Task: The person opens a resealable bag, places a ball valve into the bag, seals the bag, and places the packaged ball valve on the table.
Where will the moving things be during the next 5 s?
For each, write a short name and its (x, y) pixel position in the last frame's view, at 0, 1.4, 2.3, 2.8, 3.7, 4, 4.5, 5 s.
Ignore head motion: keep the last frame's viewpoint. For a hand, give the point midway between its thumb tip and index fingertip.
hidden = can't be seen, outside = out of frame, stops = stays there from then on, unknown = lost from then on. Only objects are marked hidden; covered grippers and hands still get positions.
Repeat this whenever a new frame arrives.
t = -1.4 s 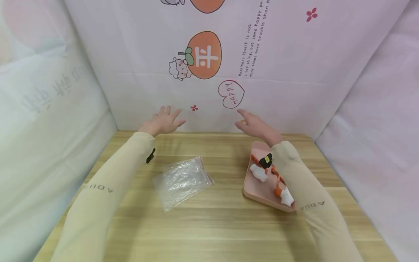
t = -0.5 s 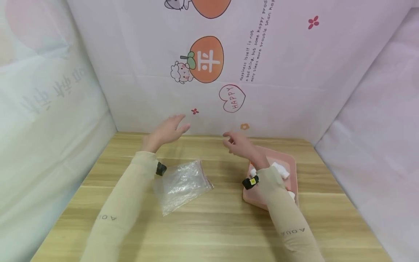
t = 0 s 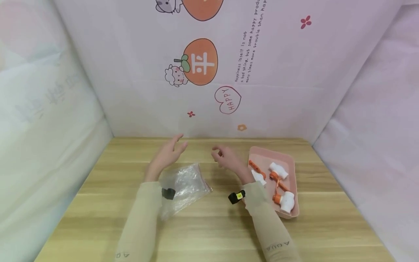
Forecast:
clear resealable plastic bag: (185, 188) (185, 187) (187, 183) (187, 179) (192, 172) (193, 169) (196, 164) (201, 160)
left hand: (189, 138) (195, 162) (199, 167) (201, 163) (203, 167) (204, 166) (205, 168) (207, 164)
right hand: (215, 152) (203, 179) (200, 170) (198, 169) (201, 166) (203, 164) (208, 166) (208, 165)

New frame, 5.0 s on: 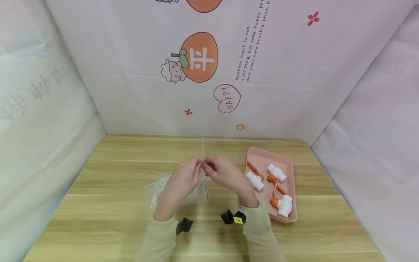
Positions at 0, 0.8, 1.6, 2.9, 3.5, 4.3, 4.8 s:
right hand: (207, 168) (214, 165) (224, 158) (229, 148) (223, 154) (223, 154) (241, 153)

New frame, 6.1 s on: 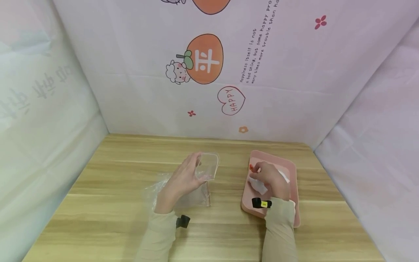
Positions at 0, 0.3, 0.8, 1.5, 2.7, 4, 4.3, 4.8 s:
clear resealable plastic bag: (203, 170) (204, 171) (203, 171) (203, 172) (202, 172) (206, 176) (205, 179) (202, 185)
white ball valve with orange handle: (258, 182) (258, 182) (258, 183) (259, 183) (262, 158) (233, 156) (224, 158) (215, 164)
left hand: (211, 166) (212, 167) (210, 166) (212, 166) (211, 165) (219, 169) stops
right hand: (255, 175) (255, 176) (255, 179) (259, 179) (272, 157) (246, 156) (235, 159) (227, 165)

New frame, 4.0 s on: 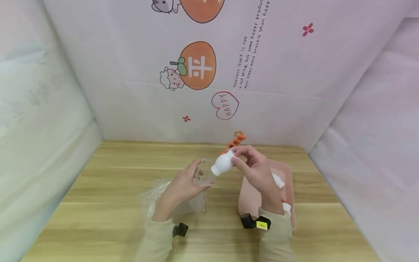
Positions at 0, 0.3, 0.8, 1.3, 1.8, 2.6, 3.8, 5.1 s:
clear resealable plastic bag: (200, 180) (198, 183) (195, 189) (192, 192) (192, 192) (192, 193) (194, 187) (202, 180)
white ball valve with orange handle: (225, 159) (217, 162) (208, 168) (205, 170) (206, 169) (204, 171) (198, 164) (202, 185)
left hand: (213, 173) (213, 174) (214, 173) (213, 173) (213, 175) (214, 173) (205, 158) (203, 164)
right hand: (238, 159) (228, 162) (220, 169) (216, 171) (220, 172) (216, 175) (214, 170) (224, 164)

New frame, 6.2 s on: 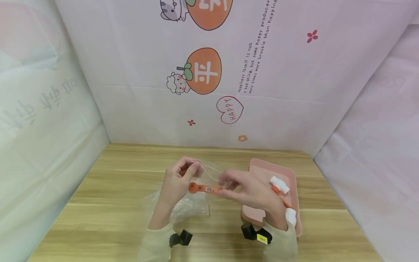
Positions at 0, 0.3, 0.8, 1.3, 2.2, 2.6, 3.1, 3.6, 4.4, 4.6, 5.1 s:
clear resealable plastic bag: (205, 186) (211, 186) (219, 188) (218, 186) (213, 192) (211, 193) (211, 194) (212, 193) (209, 192) (207, 191) (205, 190)
white ball valve with orange handle: (203, 191) (209, 192) (217, 196) (214, 193) (210, 198) (209, 199) (209, 201) (209, 199) (206, 198) (204, 196) (202, 196)
left hand: (205, 166) (204, 169) (208, 173) (212, 172) (216, 179) (214, 179) (213, 181) (213, 179) (207, 176) (205, 175) (201, 172)
right hand: (223, 188) (232, 176) (240, 174) (241, 174) (219, 180) (216, 181) (215, 182) (218, 183) stops

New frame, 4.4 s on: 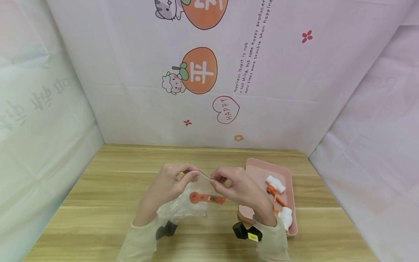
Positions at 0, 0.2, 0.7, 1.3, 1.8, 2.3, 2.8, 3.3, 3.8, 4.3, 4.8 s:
clear resealable plastic bag: (205, 192) (203, 192) (201, 191) (199, 189) (198, 188) (196, 187) (195, 187) (195, 186) (194, 185) (197, 188) (200, 189)
white ball valve with orange handle: (202, 199) (201, 197) (198, 196) (195, 195) (193, 194) (191, 193) (189, 192) (188, 190) (186, 189) (194, 192) (204, 193)
left hand: (203, 176) (201, 175) (197, 173) (193, 171) (189, 170) (186, 169) (184, 168) (184, 167) (186, 166) (187, 173) (188, 177)
right hand: (215, 184) (216, 184) (216, 184) (218, 184) (221, 184) (223, 184) (225, 184) (226, 180) (223, 177) (217, 176) (217, 170)

